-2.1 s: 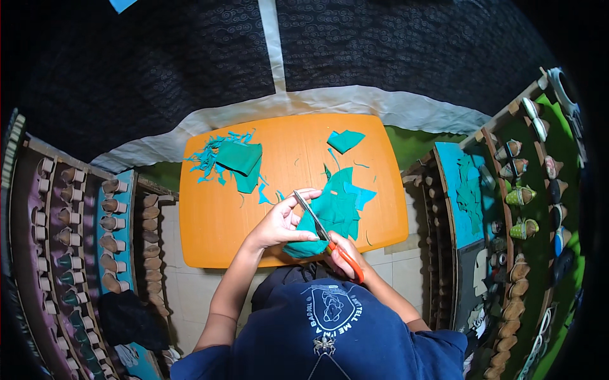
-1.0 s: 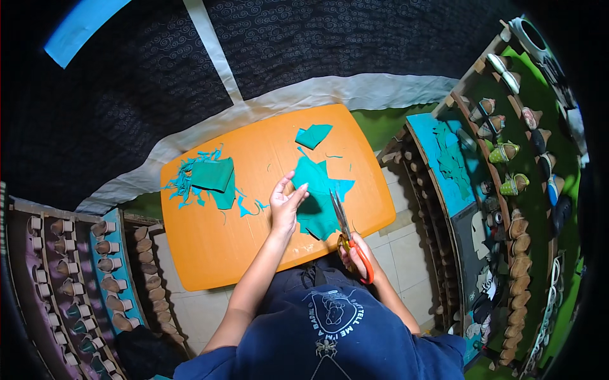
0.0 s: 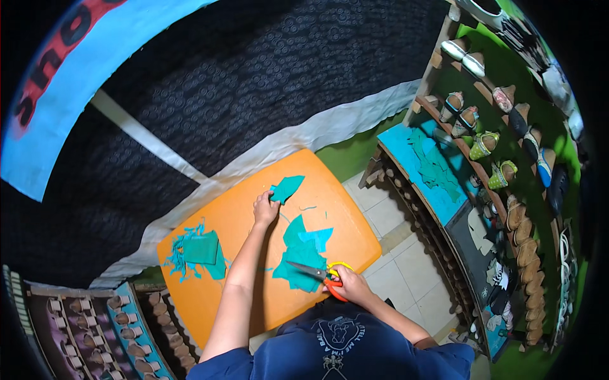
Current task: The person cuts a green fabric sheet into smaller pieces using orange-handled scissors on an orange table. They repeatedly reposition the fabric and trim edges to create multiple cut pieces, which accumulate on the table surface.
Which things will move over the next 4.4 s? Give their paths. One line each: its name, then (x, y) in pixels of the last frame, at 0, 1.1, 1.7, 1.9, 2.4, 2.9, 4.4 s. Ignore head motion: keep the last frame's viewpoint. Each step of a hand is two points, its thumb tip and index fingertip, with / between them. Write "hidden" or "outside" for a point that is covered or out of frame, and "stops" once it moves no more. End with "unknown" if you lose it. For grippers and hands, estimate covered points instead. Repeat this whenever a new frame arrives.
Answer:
orange-handled scissors: (324, 276) (314, 257) (308, 266) (308, 265) (309, 266) (312, 269) (309, 273)
green fabric piece: (285, 189) (245, 227) (248, 250) (249, 251) (250, 253) stops
left hand: (278, 203)/(270, 193) (255, 242)/(247, 209) (265, 263)/(257, 224) (266, 264)/(258, 224) (266, 265)/(259, 225) (267, 268)/(262, 226) (269, 266)/(254, 231)
right hand: (323, 291)/(334, 271) (317, 267)/(320, 264) (313, 275)/(314, 271) (314, 274)/(315, 271) (315, 276)/(315, 272) (316, 278)/(322, 276) (314, 286)/(318, 283)

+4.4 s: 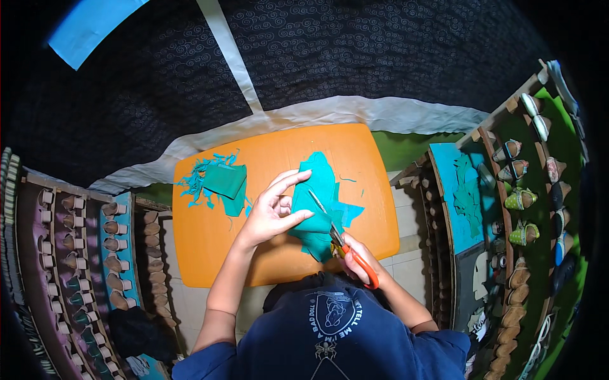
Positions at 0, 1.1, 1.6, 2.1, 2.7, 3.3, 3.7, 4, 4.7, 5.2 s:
orange-handled scissors: (340, 240) (340, 245) (339, 248) (334, 250) (358, 247) (347, 269) (334, 259) (336, 242) (329, 238) (324, 243)
green fabric piece: (314, 195) (318, 205) (322, 219) (320, 228) (327, 199) (296, 200) (289, 203) (277, 198) (275, 198) (281, 200)
left hand: (307, 217)/(307, 176) (310, 234)/(312, 184) (315, 244)/(321, 195) (314, 254)/(323, 203) (326, 220)/(316, 192) (299, 208)/(289, 192) (291, 214)/(283, 198) (285, 210)/(274, 198) (283, 211)/(273, 195) (295, 214)/(274, 193)
right hand: (343, 255)/(342, 254) (339, 260)/(343, 255) (347, 262)/(341, 256) (342, 263)/(336, 259) (367, 259)/(351, 256) (337, 278)/(352, 262) (326, 269)/(341, 255) (335, 249)/(332, 253) (330, 246)/(329, 251) (323, 255)/(320, 252)

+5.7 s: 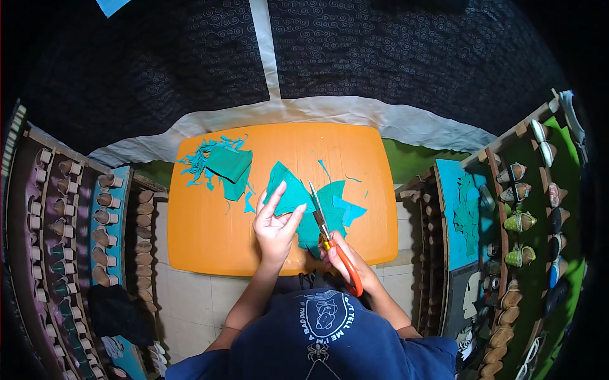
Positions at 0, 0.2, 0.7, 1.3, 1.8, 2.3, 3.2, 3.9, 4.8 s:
orange-handled scissors: (326, 236) (326, 237) (331, 239) (332, 239) (332, 237) (331, 239) (331, 238) (327, 235) (302, 236)
green fabric piece: (286, 189) (285, 188) (289, 184) (293, 180) (299, 183) (301, 186) (301, 193) (295, 195) (269, 212)
left hand: (302, 209)/(284, 183) (301, 210)/(284, 182) (303, 208)/(286, 177) (305, 205)/(290, 173) (312, 206)/(298, 175) (313, 208)/(299, 177) (312, 216)/(300, 185) (306, 215)/(294, 185) (274, 223)/(262, 199)
right hand: (326, 249)/(326, 247) (326, 250)/(327, 247) (326, 253)/(334, 251) (326, 253)/(337, 251) (332, 253)/(331, 243) (330, 253)/(334, 250) (328, 252)/(334, 249) (326, 247)/(330, 250) (302, 248)/(303, 245)

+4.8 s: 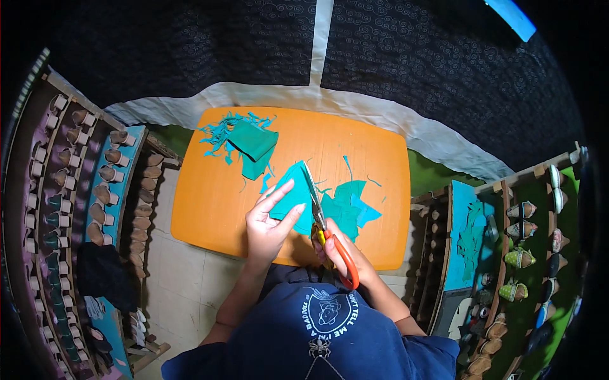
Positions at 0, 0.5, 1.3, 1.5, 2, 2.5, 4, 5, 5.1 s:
orange-handled scissors: (323, 228) (323, 229) (324, 230) (323, 230) (325, 231) (328, 229) (341, 206) stops
green fabric piece: (295, 198) (296, 198) (296, 197) (297, 197) (295, 196) (303, 206) (293, 220) (318, 209) (312, 206)
left hand: (298, 210)/(290, 182) (300, 210)/(291, 182) (301, 208)/(292, 182) (302, 208)/(292, 181) (302, 209)/(292, 181) (309, 217)/(300, 187) (299, 227)/(302, 202) (305, 227)/(292, 213) (308, 226)/(299, 214)
right hand: (323, 241)/(321, 238) (323, 242)/(323, 239) (325, 244)/(324, 241) (326, 245)/(324, 241) (324, 243)/(327, 244) (329, 241)/(327, 239) (333, 219)/(330, 215) (313, 215)/(326, 205) (313, 215)/(326, 205)

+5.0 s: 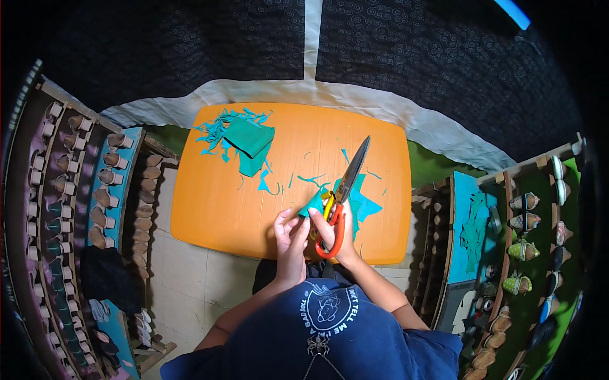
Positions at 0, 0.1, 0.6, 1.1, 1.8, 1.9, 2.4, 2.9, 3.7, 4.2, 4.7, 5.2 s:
orange-handled scissors: (339, 199) (337, 199) (319, 225) (316, 225) (314, 225) (313, 225) (314, 221) (313, 220) (320, 223) stops
green fabric piece: (315, 204) (309, 201) (270, 164) (275, 164) (271, 166) (270, 166) (274, 180) (274, 180) (278, 167) (278, 169) (280, 163) (288, 158)
left hand: (303, 223)/(289, 210) (305, 223)/(296, 210) (285, 185)/(268, 162) (297, 188)/(274, 162) (296, 188)/(270, 164) (296, 186)/(270, 163) (303, 191)/(276, 169) (303, 191)/(274, 170) (303, 190)/(282, 158) (303, 191)/(280, 160) (303, 188)/(280, 151) (298, 182)/(283, 162)
right hand: (311, 211)/(324, 201) (310, 211)/(323, 200) (310, 242)/(313, 227) (308, 240)/(310, 230) (312, 239)/(308, 227) (310, 238)/(307, 227) (314, 233)/(307, 232) (314, 233)/(307, 231) (325, 237)/(317, 231) (328, 239)/(314, 230) (323, 238)/(321, 236) (328, 243)/(316, 232)

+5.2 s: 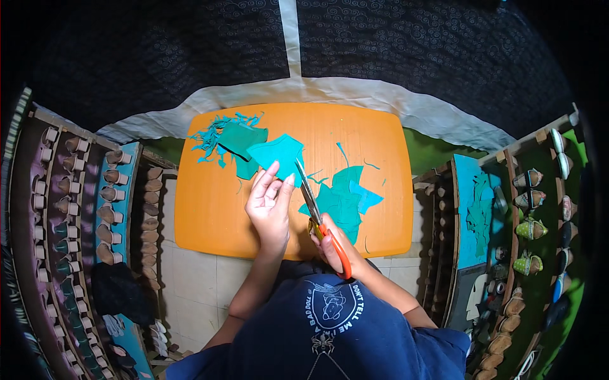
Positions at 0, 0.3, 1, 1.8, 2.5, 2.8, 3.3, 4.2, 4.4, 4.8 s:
green fabric piece: (280, 158) (280, 161) (280, 163) (279, 162) (282, 165) (282, 165) (288, 168) (290, 173) (286, 175) (287, 182)
left hand: (292, 181)/(276, 162) (299, 186)/(279, 164) (302, 189)/(278, 165) (300, 187)/(275, 163) (300, 186)/(281, 165) (299, 186)/(280, 165) (302, 190)/(284, 167) (303, 190)/(284, 167) (293, 182)/(278, 163) (294, 187)/(280, 169)

